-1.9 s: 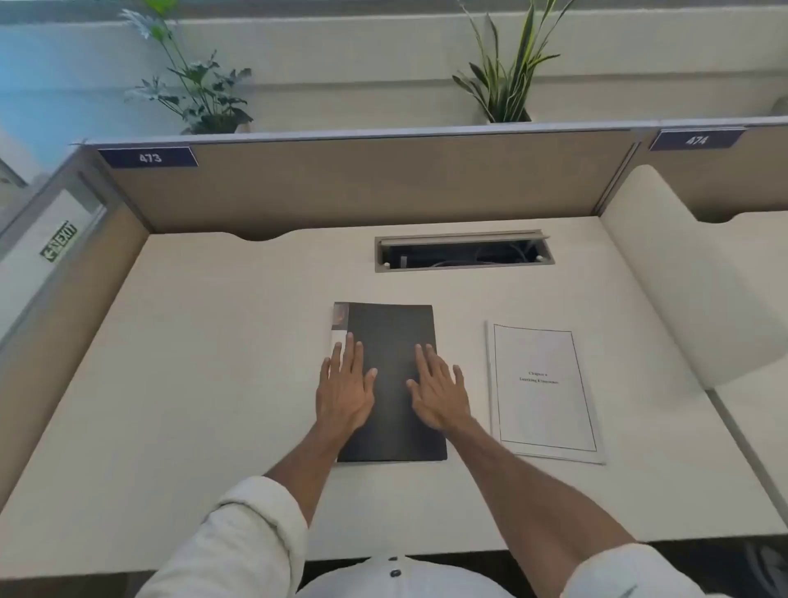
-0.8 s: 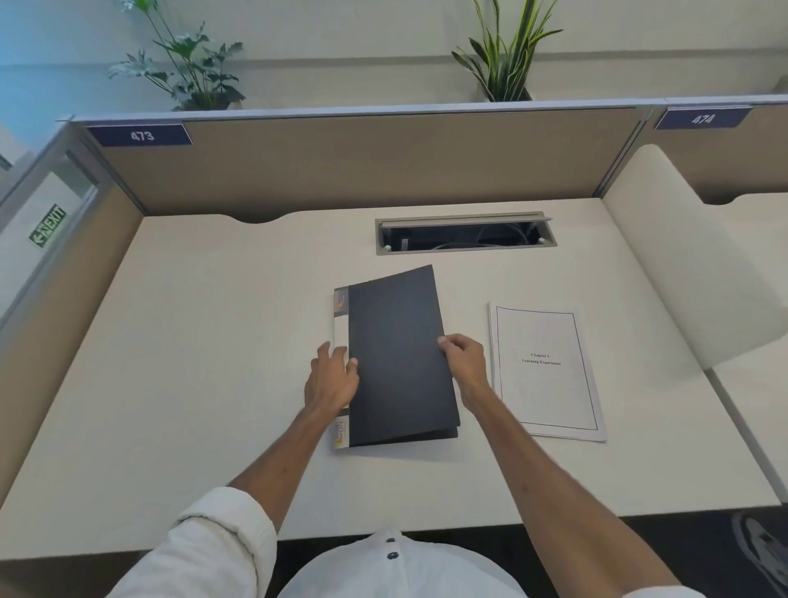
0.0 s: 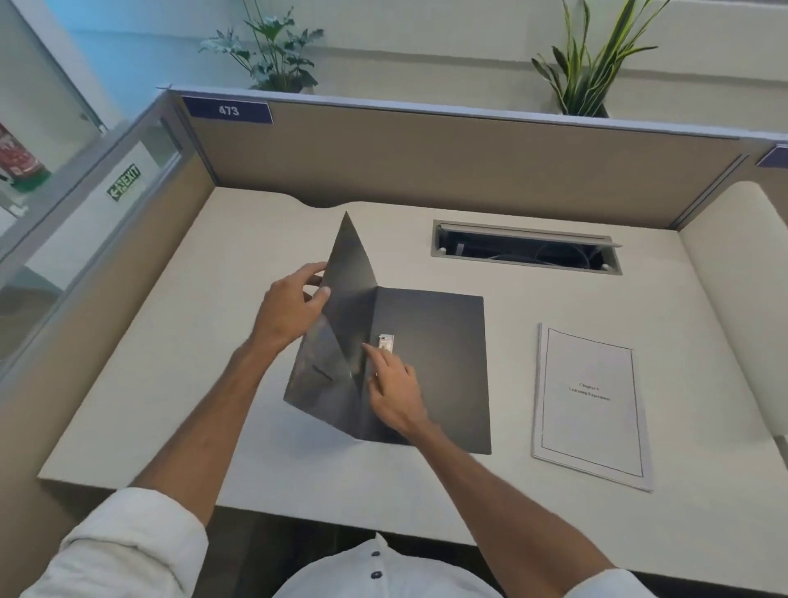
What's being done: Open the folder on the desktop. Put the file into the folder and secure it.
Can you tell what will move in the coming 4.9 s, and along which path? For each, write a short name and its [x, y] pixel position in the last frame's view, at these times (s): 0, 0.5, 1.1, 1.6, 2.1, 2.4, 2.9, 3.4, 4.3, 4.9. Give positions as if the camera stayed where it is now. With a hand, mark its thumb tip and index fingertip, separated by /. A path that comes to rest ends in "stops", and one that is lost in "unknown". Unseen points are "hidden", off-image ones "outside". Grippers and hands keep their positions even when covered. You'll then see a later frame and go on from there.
dark gray clip folder: [382, 358] [362, 362] [364, 362] stops
left hand: [326, 287]/[327, 263] [291, 335]/[261, 303] [294, 352]/[268, 334] [374, 366]/[366, 329] [376, 366]/[371, 331] [378, 368]/[370, 330] [380, 356]/[374, 328] [375, 352]/[383, 345] [377, 343]/[384, 312] [453, 342]/[450, 310]
right hand: [372, 374]/[368, 345] [366, 408]/[371, 367] [367, 408]/[371, 367] [417, 377]/[431, 340] [410, 383]/[434, 343] [410, 383]/[434, 344] [411, 384]/[434, 344] [411, 384]/[434, 343] [412, 382]/[435, 344] [482, 378]/[494, 347]

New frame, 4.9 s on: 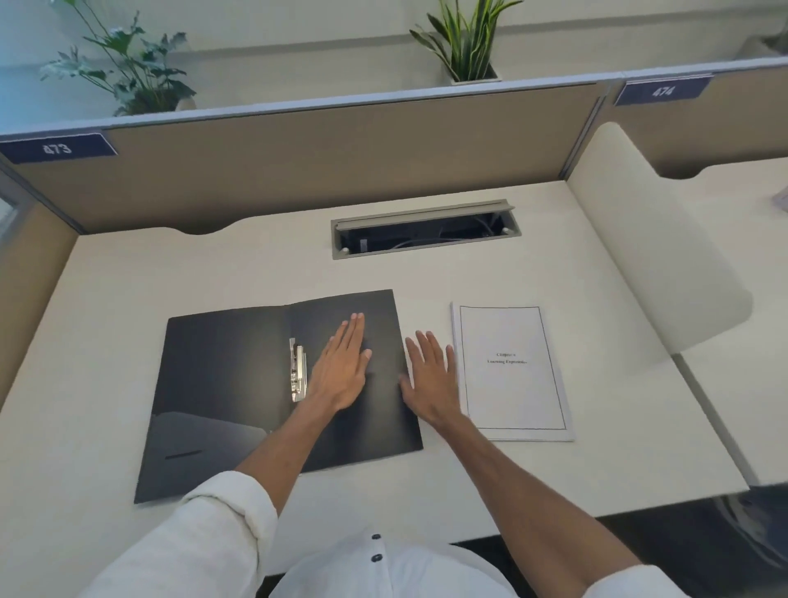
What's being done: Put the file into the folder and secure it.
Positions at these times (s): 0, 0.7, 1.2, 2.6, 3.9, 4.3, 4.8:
white printed paper stack: [508, 369] [508, 371] [513, 372] [432, 348] [349, 370] stops
left hand: [365, 348]/[356, 316] [457, 366]/[453, 366] [460, 369]/[459, 372] [373, 370]/[378, 353] [287, 409]/[298, 402] [291, 413]/[301, 406] [293, 421]/[298, 434]
right hand: [404, 376]/[411, 341] [549, 384]/[565, 373] [554, 374]/[561, 368] [473, 347]/[466, 344] [385, 361]/[398, 363] [392, 366]/[401, 362] [395, 366]/[401, 361]

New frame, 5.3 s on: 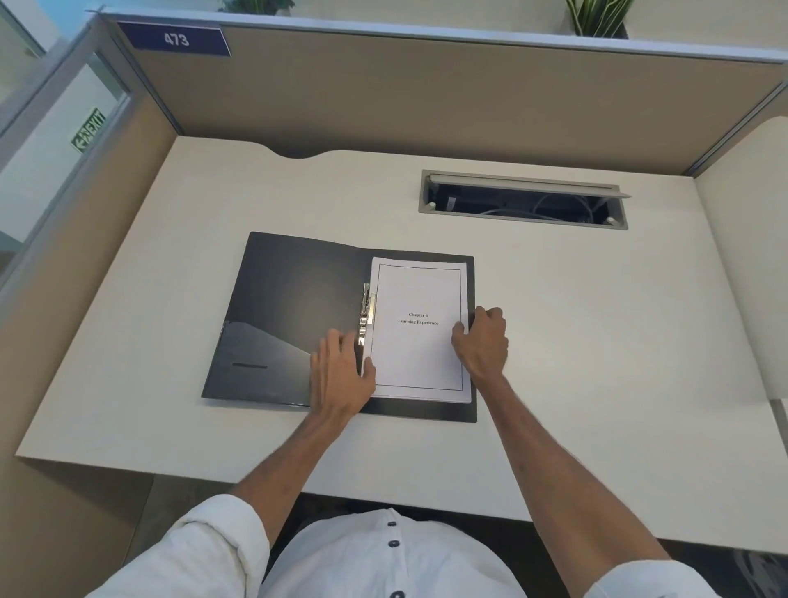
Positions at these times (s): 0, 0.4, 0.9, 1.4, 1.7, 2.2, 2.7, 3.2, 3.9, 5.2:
left hand: [367, 363]/[356, 346] [389, 404]/[385, 336] [386, 397]/[378, 331] [385, 397]/[382, 336] [385, 400]/[383, 338] [385, 397]/[383, 338] [354, 352]/[350, 341] [358, 356]/[359, 355] [347, 348]/[354, 352] [351, 306]/[371, 276]
right hand: [463, 326]/[473, 326] [428, 289]/[428, 264] [416, 272]/[416, 263] [414, 274]/[414, 262] [414, 277]/[413, 264] [413, 278]/[412, 262] [482, 320]/[476, 302] [480, 342]/[471, 330] [471, 333]/[471, 324] [408, 346]/[412, 314]

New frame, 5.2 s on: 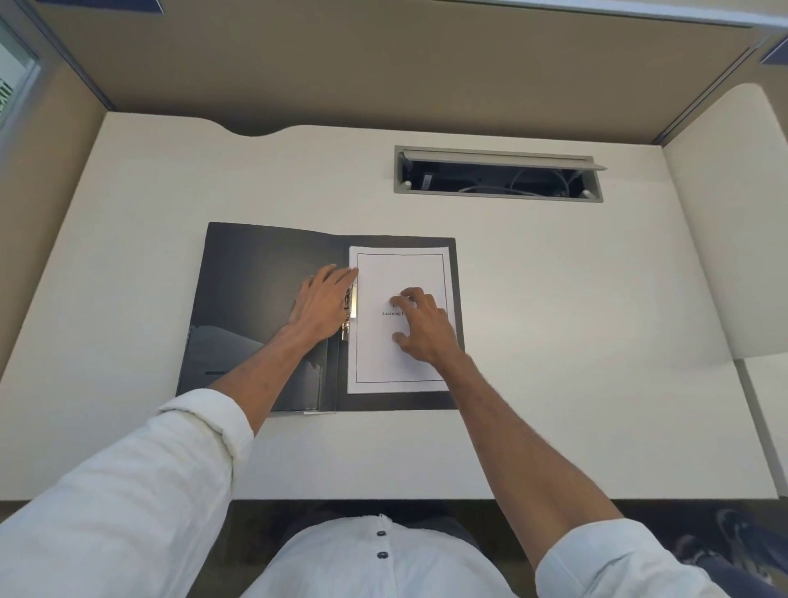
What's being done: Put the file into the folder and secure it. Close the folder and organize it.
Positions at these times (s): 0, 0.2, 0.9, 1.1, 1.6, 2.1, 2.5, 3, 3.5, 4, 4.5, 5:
dark gray clip folder: [329, 318] [329, 318] [329, 318] [329, 318] [329, 318] [329, 318] [330, 324] [329, 325] [360, 323] [420, 317] [420, 320] [412, 321]
left hand: [332, 300]/[351, 265] [338, 296]/[355, 261] [338, 316]/[348, 304] [339, 328]/[337, 291] [344, 332]/[329, 292] [324, 336]/[316, 302] [229, 343]/[198, 314] [178, 341]/[187, 313] [275, 297]/[298, 295] [401, 323]/[406, 292] [395, 342]/[397, 308] [394, 352]/[393, 313]
right hand: [395, 338]/[397, 303] [396, 337]/[397, 303] [397, 338]/[397, 304] [397, 338]/[397, 305] [397, 338]/[397, 304] [397, 338]/[396, 304] [330, 346]/[323, 316] [287, 367]/[288, 317] [319, 321]/[321, 292] [457, 293]/[454, 298] [467, 336]/[476, 312] [430, 349]/[434, 317]

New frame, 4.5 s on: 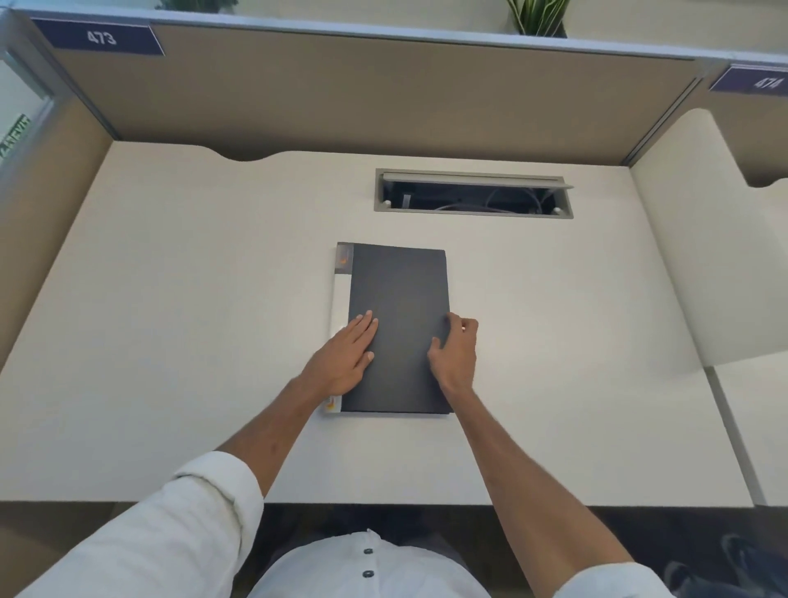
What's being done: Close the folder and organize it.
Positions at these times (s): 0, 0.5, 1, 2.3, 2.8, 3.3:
dark gray clip folder: [392, 327] [385, 327] [361, 320] [313, 215] [315, 205] [315, 203]
left hand: [368, 347]/[371, 315] [366, 356]/[366, 319] [336, 356]/[333, 315] [289, 246]/[287, 212] [292, 231]/[290, 200] [291, 230]/[290, 199]
right hand: [437, 341]/[446, 319] [402, 354]/[407, 324] [367, 357]/[377, 316] [319, 248]/[328, 215] [320, 235]/[330, 204] [321, 233]/[330, 204]

